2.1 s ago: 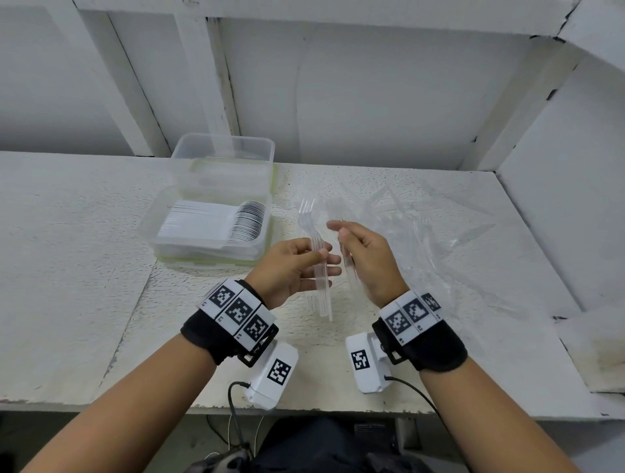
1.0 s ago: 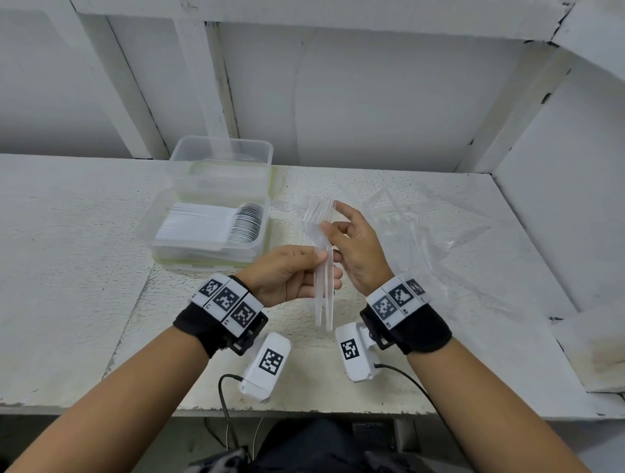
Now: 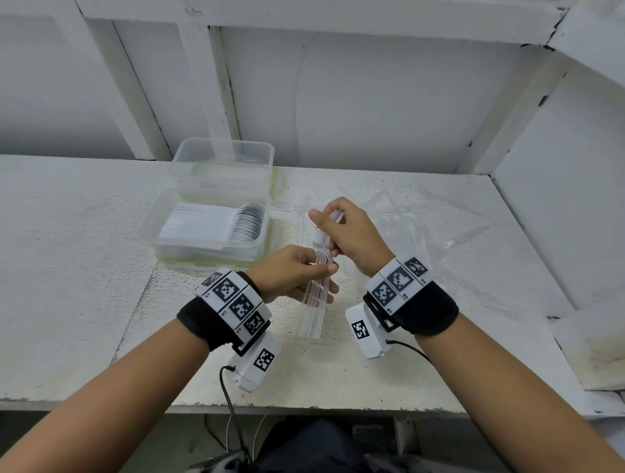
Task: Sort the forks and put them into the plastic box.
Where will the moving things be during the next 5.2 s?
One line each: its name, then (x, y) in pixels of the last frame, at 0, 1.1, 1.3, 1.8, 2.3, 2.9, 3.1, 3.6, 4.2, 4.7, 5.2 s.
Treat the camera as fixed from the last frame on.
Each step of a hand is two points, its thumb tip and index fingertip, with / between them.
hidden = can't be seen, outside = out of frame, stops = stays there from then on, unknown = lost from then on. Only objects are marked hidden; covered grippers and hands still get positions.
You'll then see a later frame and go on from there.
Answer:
bunch of clear plastic forks: (318, 273) (256, 178) (239, 136) (222, 162) (212, 173) (214, 178) (214, 178) hidden hidden hidden hidden
left hand: (337, 265)/(338, 271) (255, 174)/(266, 194) (189, 143)/(196, 160) (169, 164)/(170, 176) (172, 168)/(173, 176) (172, 169)/(174, 176) (166, 162)/(169, 170) (233, 169)/(240, 173) (298, 289)/(288, 282) (276, 244)/(258, 255) (267, 212)/(279, 252)
right hand: (311, 207)/(321, 215) (270, 187)/(273, 174) (261, 144)/(262, 136) (243, 158)/(240, 160) (230, 178)/(241, 173) (234, 174)/(230, 172) (232, 167)/(230, 165) (309, 203)/(301, 201) (361, 291)/(351, 281) (333, 281)/(296, 271) (309, 300)/(304, 302)

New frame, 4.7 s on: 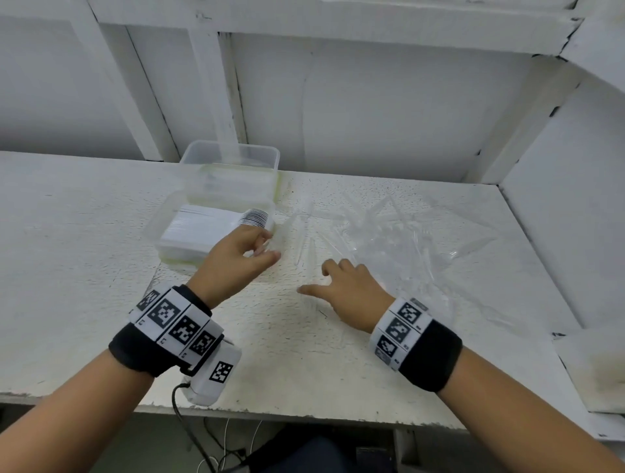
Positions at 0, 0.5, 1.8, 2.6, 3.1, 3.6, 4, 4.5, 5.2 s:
bunch of clear plastic forks: (271, 237) (267, 242) (252, 226) (272, 244) (289, 243) (303, 243) (257, 257) (255, 256) (282, 266)
few clear plastic forks: hidden hidden (344, 254) (360, 201) (411, 261) (393, 248) (378, 228) (358, 202) (365, 243)
left hand: (276, 251)/(258, 261) (267, 221)/(278, 259) (275, 239)/(269, 246) (278, 209)/(279, 226) (319, 244)/(313, 243) (312, 248)/(306, 253) (276, 255)/(273, 269) (267, 245)/(275, 255) (287, 240)/(294, 248)
right hand: (333, 289)/(297, 278) (308, 307)/(303, 309) (345, 252)/(336, 244) (353, 203)/(346, 210) (413, 222)/(399, 235) (397, 227)/(386, 234) (335, 256)/(356, 240) (350, 209)/(346, 218) (351, 224)/(321, 242)

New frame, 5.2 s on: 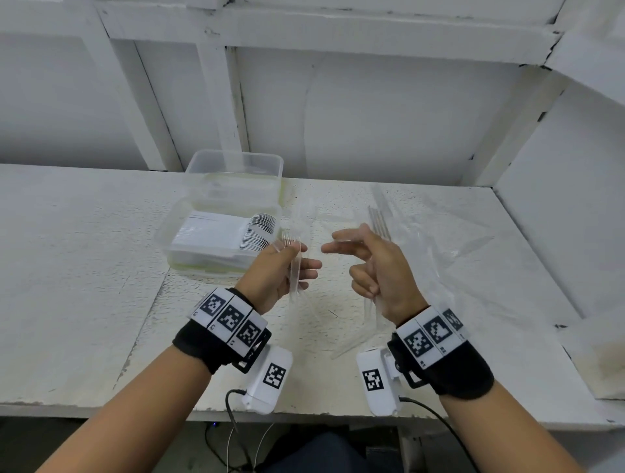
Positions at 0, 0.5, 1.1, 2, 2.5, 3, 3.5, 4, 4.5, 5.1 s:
bunch of clear plastic forks: (294, 265) (303, 267) (307, 265) (299, 284) (299, 270) (315, 274) (316, 274) (314, 276) (312, 279) (312, 267)
few clear plastic forks: (377, 239) (341, 259) (366, 230) (366, 229) (367, 232) (341, 234) (337, 238) (337, 236) (343, 231) (348, 239)
left hand: (298, 240)/(306, 248) (313, 245)/(322, 249) (321, 258)/(327, 254) (306, 260)/(317, 260) (281, 222)/(319, 255) (308, 226)/(322, 251) (315, 245)/(333, 251) (317, 249)/(328, 252) (316, 241)/(335, 246) (310, 232)/(320, 243)
right hand: (362, 221)/(334, 239) (324, 268)/(324, 258) (343, 232)/(351, 225) (358, 227)/(354, 238) (360, 232)/(350, 237) (330, 246)/(320, 251) (326, 251)/(314, 256) (328, 242)/(327, 245) (324, 237)/(319, 253) (344, 243)/(350, 245)

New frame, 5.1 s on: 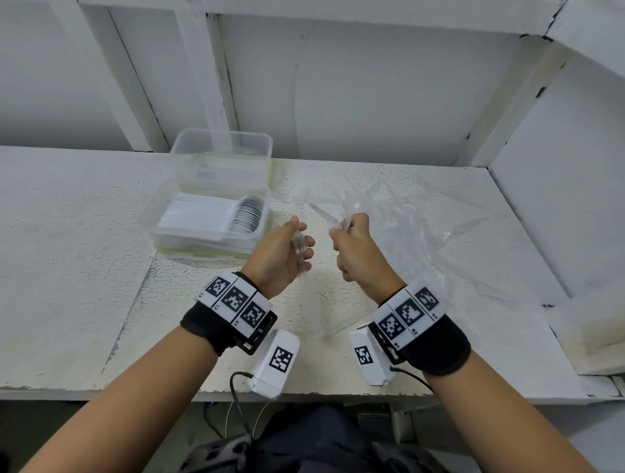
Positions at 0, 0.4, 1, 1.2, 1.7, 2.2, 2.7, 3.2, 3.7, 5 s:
bunch of clear plastic forks: (301, 250) (307, 245) (302, 237) (302, 235) (296, 232) (274, 197) (250, 171) (234, 121) (219, 162) hidden
few clear plastic forks: (337, 220) (320, 225) hidden hidden hidden hidden hidden hidden hidden hidden
left hand: (298, 214)/(308, 225) (297, 211)/(310, 225) (283, 202)/(308, 214) (277, 198)/(307, 217) (263, 186)/(289, 202) (268, 168)/(274, 166) (228, 121)/(230, 139) (179, 98)/(181, 117) (175, 150)/(174, 159) (301, 173)/(316, 178)
right hand: (332, 225)/(339, 227) (318, 228)/(323, 235) (308, 234)/(304, 229) (310, 232)/(311, 214) (289, 252)/(292, 202) (278, 214)/(275, 204) (249, 184)/(255, 169) (245, 120)/(249, 120) (230, 158)/(229, 155) (326, 164)/(319, 164)

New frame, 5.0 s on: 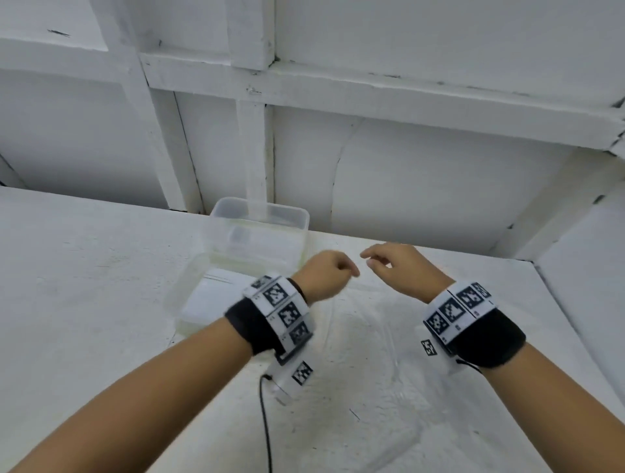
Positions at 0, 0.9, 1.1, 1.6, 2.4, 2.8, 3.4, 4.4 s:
bunch of clear plastic forks: hidden (339, 335) (332, 341) (392, 327) (375, 354) (368, 324) (416, 356) (327, 313)
few clear plastic forks: hidden hidden hidden (448, 271) (483, 380) outside (522, 438) (428, 358)
left hand: (343, 271)/(357, 275) (328, 354)/(334, 364) (324, 358)/(324, 372) (392, 333)/(393, 335) (377, 353)/(371, 347) (368, 330)/(353, 335) (424, 369)/(418, 366) (327, 325)/(339, 336)
right hand: (369, 260)/(360, 256) (346, 301)/(341, 288) (345, 301)/(350, 301) (459, 290)/(445, 293) (473, 375)/(476, 388) (412, 470)/outside (520, 413)/(509, 414) (424, 357)/(428, 377)

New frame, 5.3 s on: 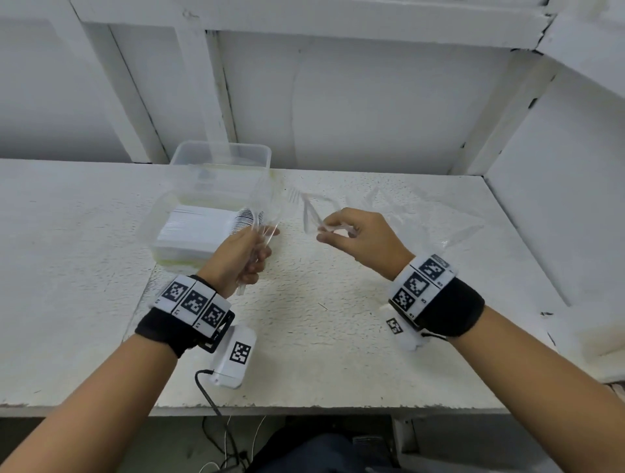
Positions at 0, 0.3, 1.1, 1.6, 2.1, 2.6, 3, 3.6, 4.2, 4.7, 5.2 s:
bunch of clear plastic forks: (259, 239) (285, 237) (309, 247) (316, 242) (315, 251) (315, 252) (319, 252) (313, 257) (314, 264) (309, 269) (315, 271)
few clear plastic forks: (322, 222) (348, 225) (348, 240) (354, 245) (343, 242) (340, 243) (344, 236) (349, 233) (335, 230) (344, 225) (324, 227)
left hand: (264, 229)/(280, 233) (281, 214)/(304, 238) (314, 238)/(320, 246) (319, 236)/(327, 239) (320, 241)/(325, 258) (313, 241)/(329, 251) (313, 242)/(328, 254) (318, 251)/(330, 264) (321, 247)/(329, 256) (315, 248)/(321, 249) (318, 251)/(325, 257)
right hand: (319, 232)/(321, 226) (328, 216)/(333, 228) (343, 212)/(343, 226) (351, 221)/(349, 230) (336, 219)/(337, 236) (342, 224)/(341, 234) (328, 224)/(328, 228) (338, 226)/(335, 236) (321, 234)/(324, 239) (339, 236)/(334, 232) (321, 238)/(311, 234)

